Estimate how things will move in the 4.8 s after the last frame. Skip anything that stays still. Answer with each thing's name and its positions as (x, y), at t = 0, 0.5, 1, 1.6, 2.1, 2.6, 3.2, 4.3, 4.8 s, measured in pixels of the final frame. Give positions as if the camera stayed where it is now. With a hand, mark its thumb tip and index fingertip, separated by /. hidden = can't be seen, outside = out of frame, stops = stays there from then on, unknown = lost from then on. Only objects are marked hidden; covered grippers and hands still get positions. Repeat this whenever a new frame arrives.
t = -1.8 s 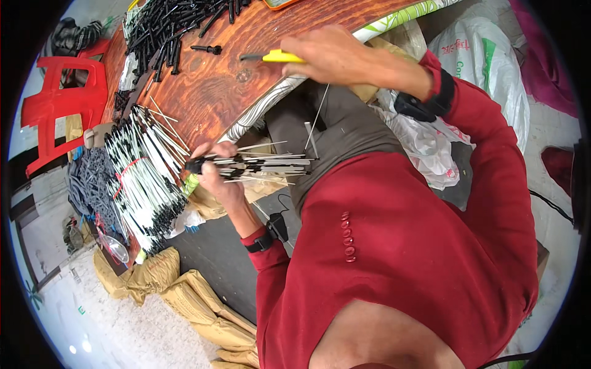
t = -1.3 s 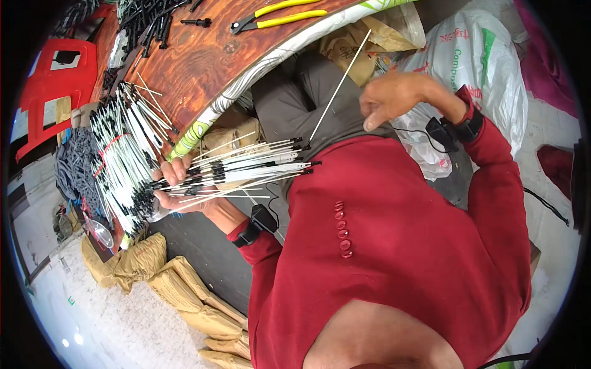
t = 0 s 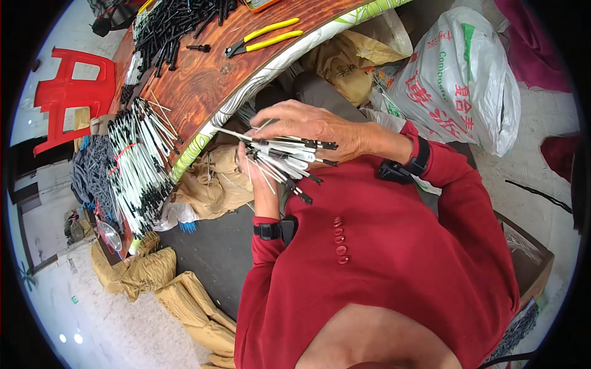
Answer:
bunch of white umbrella ribs with black tips: (284, 159) (288, 160) (273, 178) (258, 172) (251, 168) (267, 176) (268, 176) (270, 169) (260, 160)
left hand: (242, 142)/(253, 132) (261, 159)/(276, 158) (235, 181)/(226, 158) (250, 172)/(249, 159) (245, 160)/(242, 158) (256, 171)/(252, 166) (258, 172)/(252, 167) (271, 174)/(262, 164) (263, 166)/(254, 159)
right hand: (294, 159)/(259, 137) (292, 158)/(263, 148) (289, 182)/(260, 173) (276, 185)/(263, 153) (262, 179)/(254, 151) (292, 174)/(266, 165) (280, 173)/(267, 165) (274, 169)/(268, 156) (265, 150)/(266, 143)

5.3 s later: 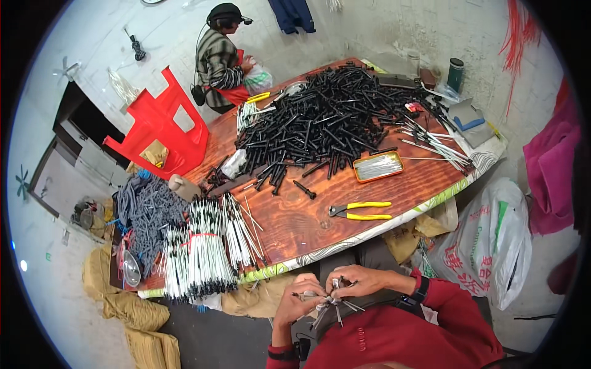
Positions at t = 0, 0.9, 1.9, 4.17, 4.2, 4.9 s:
left hand: (325, 302)/(322, 296) (319, 295)/(318, 288) (329, 297)/(329, 295) (339, 291)/(328, 296) (339, 292)/(328, 296) (319, 308)/(327, 286)

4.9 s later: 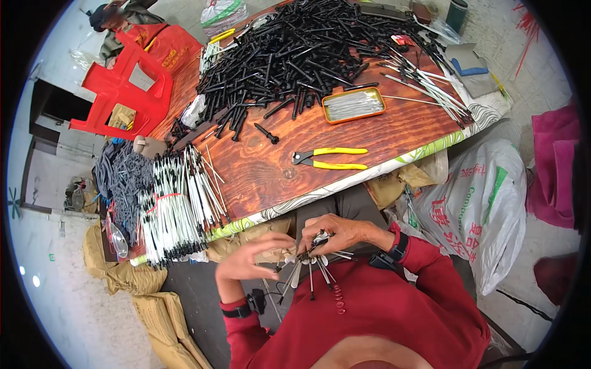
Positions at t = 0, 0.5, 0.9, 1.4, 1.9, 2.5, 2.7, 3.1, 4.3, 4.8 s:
black plastic umbrella runner tube: (267, 134) (264, 133) (261, 165) (294, 235) (289, 249) (294, 244) (291, 244) (290, 250) (292, 258) (297, 260)
left hand: (284, 273)/(292, 247) (270, 147)/(271, 133) (263, 183)/(263, 175) (291, 246)/(294, 232) (290, 259)/(292, 243) (294, 256)/(295, 240) (290, 256)/(292, 240) (286, 256)/(289, 244) (289, 265)/(292, 253) (293, 268)/(295, 256)
right hand: (315, 255)/(309, 248) (319, 257)/(309, 250) (317, 251)/(307, 245) (311, 257)/(304, 250) (306, 266)/(303, 255) (306, 261)/(304, 250) (303, 259)/(301, 248) (301, 260)/(299, 249) (305, 263)/(303, 250) (310, 264)/(306, 250)

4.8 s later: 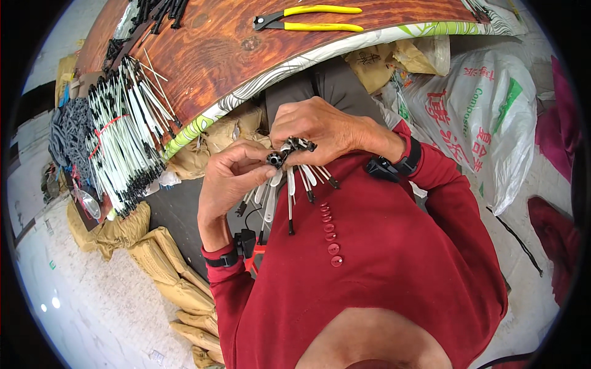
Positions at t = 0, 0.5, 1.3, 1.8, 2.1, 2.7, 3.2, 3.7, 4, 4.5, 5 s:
bunch of white umbrella ribs with black tips: (286, 171) (286, 169) (283, 166) (286, 175) (282, 165) (270, 149) (259, 136) (254, 159) (256, 164) stops
black plastic umbrella runner tube: (275, 160) (275, 159) (273, 157) (277, 165) (274, 156) hidden hidden (255, 150) (257, 156) stops
left hand: (271, 172)/(272, 153) (272, 174)/(267, 159) (267, 168)/(266, 156) (275, 179)/(266, 152) (275, 171)/(264, 113) (268, 156)/(272, 100) (222, 142)/(221, 112) (262, 175)/(228, 149) (257, 170)/(236, 151) (264, 164)/(247, 148) (264, 164)/(248, 149)
right hand: (292, 162)/(285, 144) (288, 160)/(281, 140) (286, 160)/(277, 144) (291, 166)/(276, 156) (292, 163)/(271, 153) (281, 153)/(260, 143) (273, 137)/(255, 124) (266, 160)/(253, 144) (269, 164)/(254, 149) (270, 161)/(254, 146) (272, 158)/(263, 143)

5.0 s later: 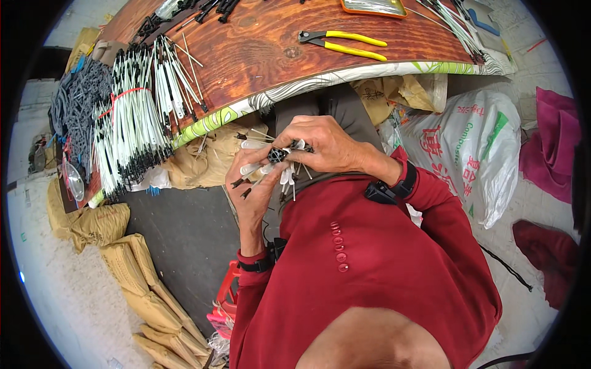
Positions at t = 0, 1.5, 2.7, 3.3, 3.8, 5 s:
black plastic umbrella runner tube: (277, 155) (279, 159) (264, 153) (266, 160) (271, 163) (277, 163)
left hand: (282, 165)/(270, 147) (286, 167)/(276, 150) (271, 159)/(261, 150) (274, 167)/(267, 146) (276, 171)/(269, 149) (284, 170)/(279, 150)
right hand: (290, 160)/(286, 144) (293, 162)/(292, 144) (281, 152)/(282, 142) (294, 152)/(297, 135) (291, 159)/(283, 150) (302, 168)/(291, 152)

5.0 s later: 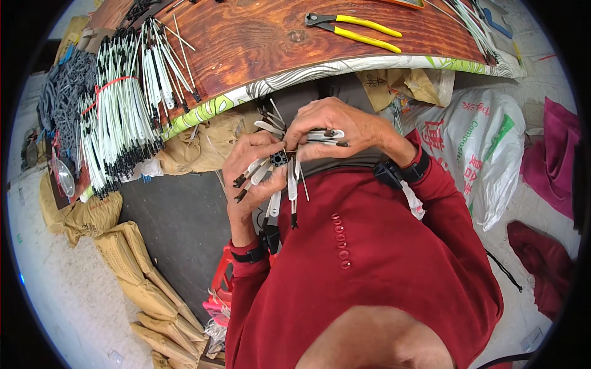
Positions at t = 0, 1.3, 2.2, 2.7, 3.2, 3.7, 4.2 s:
bunch of white umbrella ribs with black tips: (284, 160) (281, 155) (278, 159) (269, 158) (266, 158) (272, 156) (274, 155)
black plastic umbrella runner tube: (278, 159) (272, 153) (267, 155) (264, 156) (265, 155) (270, 151) (273, 150)
right hand: (305, 165)/(294, 147) (294, 157)/(290, 145) (289, 152)/(288, 142) (285, 150)/(283, 141) (284, 148)/(281, 139) (288, 140)/(285, 134) (292, 148)/(288, 141)

